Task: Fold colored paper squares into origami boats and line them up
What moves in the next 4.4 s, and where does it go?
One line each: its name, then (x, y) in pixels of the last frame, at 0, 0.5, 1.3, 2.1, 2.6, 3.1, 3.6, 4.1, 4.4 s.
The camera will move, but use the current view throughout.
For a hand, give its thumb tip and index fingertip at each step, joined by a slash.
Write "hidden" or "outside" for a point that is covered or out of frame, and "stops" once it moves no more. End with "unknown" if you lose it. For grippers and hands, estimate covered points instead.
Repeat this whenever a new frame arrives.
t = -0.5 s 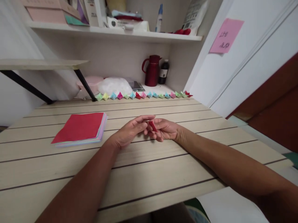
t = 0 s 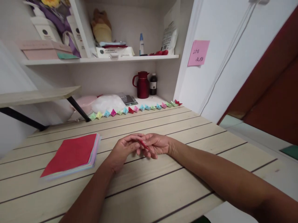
folded red origami paper: (144, 146) (142, 146) (137, 140) (137, 138) (135, 140) (136, 141) (138, 149) (137, 150) (135, 149)
left hand: (140, 143)/(142, 142) (141, 146)/(142, 143) (134, 139)/(133, 141) (135, 139)/(133, 139) (133, 138)/(133, 137) (133, 140)/(135, 139) (135, 141)/(137, 143) (136, 145)/(133, 143) (139, 154)/(135, 147)
right hand: (141, 144)/(137, 148) (142, 147)/(138, 150) (139, 140)/(138, 143) (138, 140)/(140, 140) (139, 141)/(140, 142) (139, 143)/(140, 144) (138, 144)/(134, 137) (138, 152)/(138, 142) (139, 152)/(136, 144)

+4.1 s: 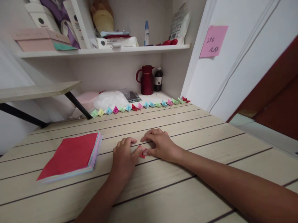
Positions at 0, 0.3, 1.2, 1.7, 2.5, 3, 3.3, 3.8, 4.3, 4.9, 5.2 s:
folded red origami paper: (142, 152) (140, 152) (143, 145) (143, 148) (143, 146) (143, 148) (143, 147) (144, 143) (142, 147) (145, 146) (144, 142)
left hand: (141, 147)/(138, 145) (144, 157)/(140, 149) (141, 144)/(140, 143) (141, 146)/(142, 147) (140, 146)/(141, 147) (141, 148)/(143, 150) (141, 148)/(143, 149) (137, 142)/(135, 136) (138, 145)/(140, 139) (139, 146)/(141, 146) (140, 144)/(140, 145)
right hand: (143, 154)/(143, 143) (144, 155)/(141, 145) (144, 148)/(144, 148) (144, 148)/(141, 144) (146, 146)/(143, 145) (146, 148)/(147, 150) (145, 147)/(147, 151) (149, 140)/(149, 142) (148, 143)/(147, 145) (147, 142)/(143, 145) (145, 145)/(145, 143)

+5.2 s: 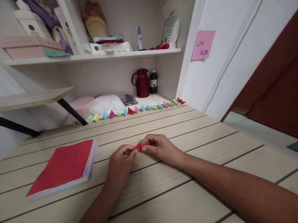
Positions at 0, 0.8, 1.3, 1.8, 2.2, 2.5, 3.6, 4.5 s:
folded red origami paper: (140, 147) (141, 153) (140, 152) (142, 152) (141, 152) (141, 151) (138, 151) (146, 159)
left hand: (136, 150)/(137, 150) (138, 150)/(140, 150) (138, 152)/(139, 155) (138, 152)/(140, 155) (138, 152)/(140, 154) (138, 151)/(139, 153) (133, 148)/(134, 148) (130, 145)/(124, 143)
right hand: (142, 150)/(142, 148) (142, 154)/(143, 156) (143, 150)/(140, 149) (143, 150)/(142, 151) (143, 148)/(142, 150) (142, 148)/(141, 150) (145, 145)/(144, 148) (153, 135)/(151, 132)

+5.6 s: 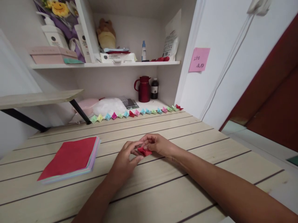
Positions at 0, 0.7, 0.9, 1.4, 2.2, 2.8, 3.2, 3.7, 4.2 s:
folded red origami paper: (144, 151) (140, 152) (141, 151) (140, 150) (139, 149) (138, 149) stops
left hand: (141, 156)/(144, 144) (137, 151)/(138, 154) (136, 152)/(138, 154) (135, 152)/(137, 155) (137, 150)/(138, 150) (135, 150)/(138, 150) (135, 151)/(136, 151) stops
right hand: (143, 149)/(141, 143) (143, 147)/(140, 141) (141, 155)/(136, 142) (142, 154)/(136, 146) (144, 151)/(140, 149) (141, 154)/(134, 141) (141, 150)/(139, 149) stops

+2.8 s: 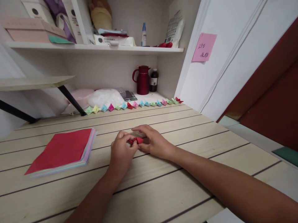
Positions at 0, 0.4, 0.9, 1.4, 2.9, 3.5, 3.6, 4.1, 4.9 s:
left hand: (133, 141)/(136, 142) (133, 143)/(135, 143) (133, 142)/(135, 143) (133, 145)/(135, 144) (133, 148)/(134, 147) (134, 144)/(134, 145) (133, 142)/(133, 144) (135, 140)/(134, 140) (133, 140)/(135, 142)
right hand: (140, 146)/(132, 132) (140, 142)/(138, 140) (141, 144)/(138, 142) (141, 143)/(138, 143) (142, 143)/(139, 143) (142, 141)/(142, 141) (142, 141)/(142, 141) (142, 141)/(142, 142) (143, 145)/(140, 140)

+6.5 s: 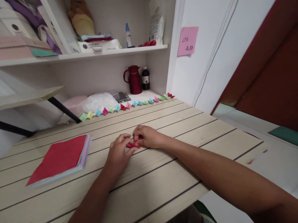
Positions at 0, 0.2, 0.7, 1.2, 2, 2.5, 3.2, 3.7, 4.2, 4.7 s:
folded red origami paper: (133, 145) (137, 145) (134, 143) (131, 139) (128, 136) (131, 134) (126, 136) (129, 133) stops
left hand: (135, 148)/(135, 146) (133, 145)/(135, 147) (131, 143)/(133, 146) (129, 143)/(130, 145) (127, 140)/(128, 143) (127, 140)/(127, 143) (128, 139)/(127, 135) (126, 137)/(126, 139) stops
right hand: (136, 145)/(136, 143) (138, 145)/(137, 146) (137, 145)/(137, 143) (132, 141)/(133, 140) (130, 138)/(133, 138) (131, 138)/(127, 123) (129, 137)/(128, 126) (129, 133)/(130, 121) (126, 139)/(129, 135) (129, 129)/(129, 136)

